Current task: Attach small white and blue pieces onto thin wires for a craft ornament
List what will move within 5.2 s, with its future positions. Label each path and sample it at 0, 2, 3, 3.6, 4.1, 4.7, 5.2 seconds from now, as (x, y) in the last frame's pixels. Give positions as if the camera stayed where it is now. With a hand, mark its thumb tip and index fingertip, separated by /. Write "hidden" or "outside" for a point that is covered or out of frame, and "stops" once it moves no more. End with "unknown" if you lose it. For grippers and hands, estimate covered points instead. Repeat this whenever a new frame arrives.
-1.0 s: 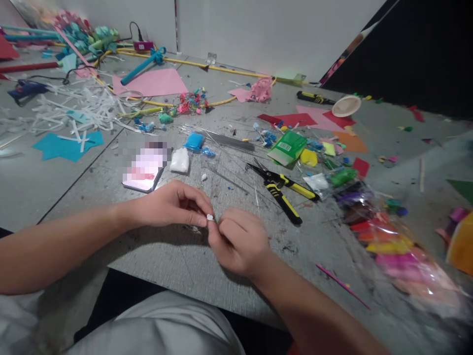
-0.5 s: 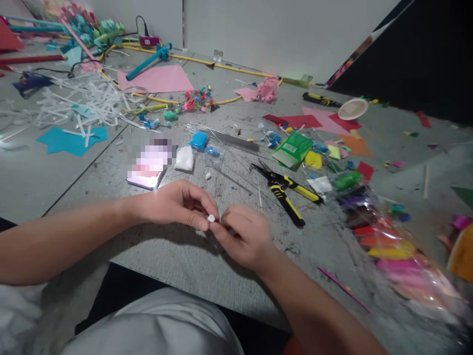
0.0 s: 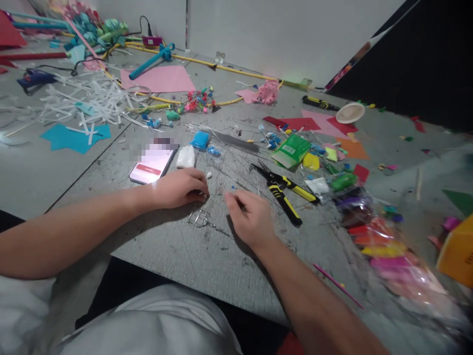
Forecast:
left hand: (202, 195)/(206, 201) (210, 186)/(213, 186) (201, 182)/(206, 187) (205, 184)/(210, 180) (214, 185)/(212, 188) (218, 210)/(210, 209) (211, 215)/(204, 212)
right hand: (227, 193)/(237, 212) (236, 185)/(230, 188) (232, 182)/(228, 187) (223, 194)/(221, 191) (224, 195)/(219, 195) (216, 208)/(207, 200) (212, 210)/(208, 203)

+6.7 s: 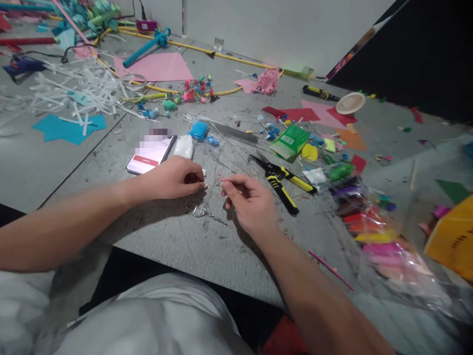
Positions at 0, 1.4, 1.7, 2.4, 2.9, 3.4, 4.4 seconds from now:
small white clay disc: (205, 185) (211, 197) (210, 197) (210, 196) (212, 194) stops
left hand: (203, 187)/(200, 190) (218, 213)/(208, 196) (218, 210)/(207, 198) (220, 213)/(205, 199) (218, 205)/(210, 197) (216, 208)/(210, 197) (221, 203)/(214, 201)
right hand: (225, 184)/(222, 184) (221, 202)/(216, 196) (219, 200)/(215, 197) (220, 201)/(214, 195) (214, 204)/(217, 195) (218, 202)/(217, 198) (218, 202)/(221, 198)

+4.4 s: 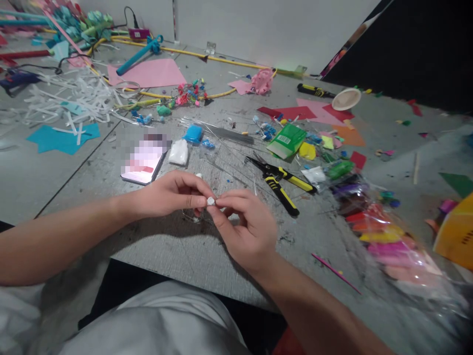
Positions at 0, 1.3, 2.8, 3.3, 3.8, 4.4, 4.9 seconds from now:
left hand: (216, 209)/(210, 207) (202, 200)/(202, 202) (201, 224)/(204, 220) (200, 217)/(199, 225) (201, 214)/(195, 220) (200, 217)/(199, 223) (200, 215)/(204, 219)
right hand: (213, 208)/(215, 204) (222, 187)/(219, 188) (218, 225)/(220, 228) (217, 224)/(215, 227) (214, 221)/(216, 223) (211, 221)/(213, 229) (216, 219)/(219, 228)

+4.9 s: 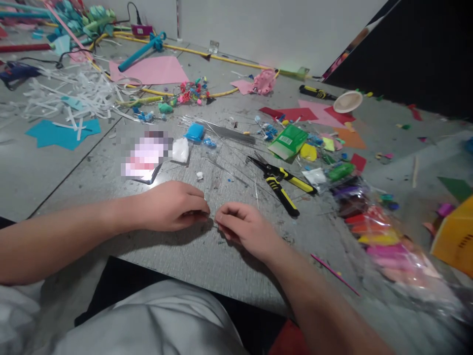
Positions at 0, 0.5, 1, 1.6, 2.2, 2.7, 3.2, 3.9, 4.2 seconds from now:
small white clay disc: (200, 176) (200, 176) (200, 176) (200, 176) (205, 194) (208, 199) (211, 195) (216, 190) (217, 196)
right hand: (216, 218)/(219, 227) (214, 221)/(217, 229) (218, 211)/(220, 219) (217, 210)/(219, 216) (216, 210)/(219, 217) (217, 212)/(219, 218) (216, 211)/(219, 217) (222, 198)/(220, 193) (220, 201)/(217, 197)

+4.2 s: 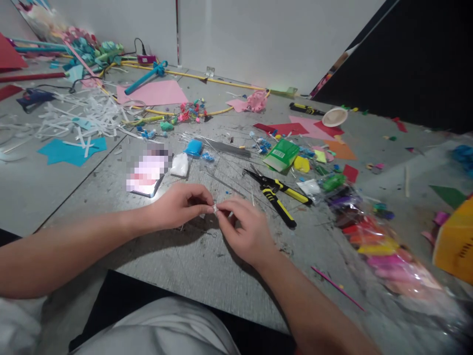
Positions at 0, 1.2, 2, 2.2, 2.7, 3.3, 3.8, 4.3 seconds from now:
small white clay disc: (215, 208) (199, 189) stops
left hand: (214, 210)/(210, 210) (199, 194)/(202, 186) (192, 188)/(186, 158) (187, 182)/(180, 151) (208, 207)/(207, 211) (218, 229)/(205, 224) (209, 234)/(201, 228) (204, 234)/(198, 239)
right hand: (219, 213)/(216, 209) (220, 206)/(222, 210) (221, 207)/(220, 210) (218, 209)/(220, 213) (222, 211)/(218, 207) (213, 227)/(205, 217) (212, 228)/(205, 224) (205, 232)/(209, 228)

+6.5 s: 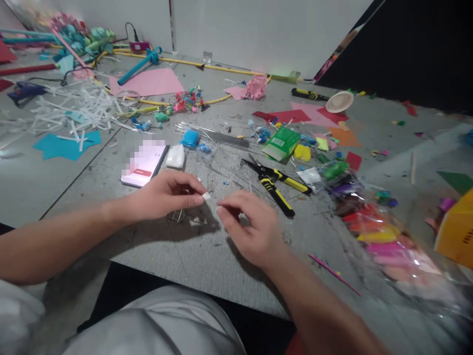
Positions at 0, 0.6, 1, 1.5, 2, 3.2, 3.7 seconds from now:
small white clay disc: (206, 196) (208, 210) (207, 216) (207, 219) (205, 227) (196, 199) hidden
small white clay disc: (197, 180) (197, 180) (197, 180) (197, 180) (197, 180) (199, 181) (211, 200)
left hand: (206, 202)/(204, 200) (211, 223)/(210, 218) (212, 228)/(206, 221) (210, 230)/(205, 223) (206, 240)/(210, 236) (196, 182)/(196, 185) (205, 200)/(214, 201)
right hand: (221, 210)/(219, 209) (216, 223)/(211, 214) (214, 224)/(211, 216) (211, 226)/(217, 233) (205, 233)/(222, 244) (215, 205)/(227, 222) (214, 201)/(212, 199)

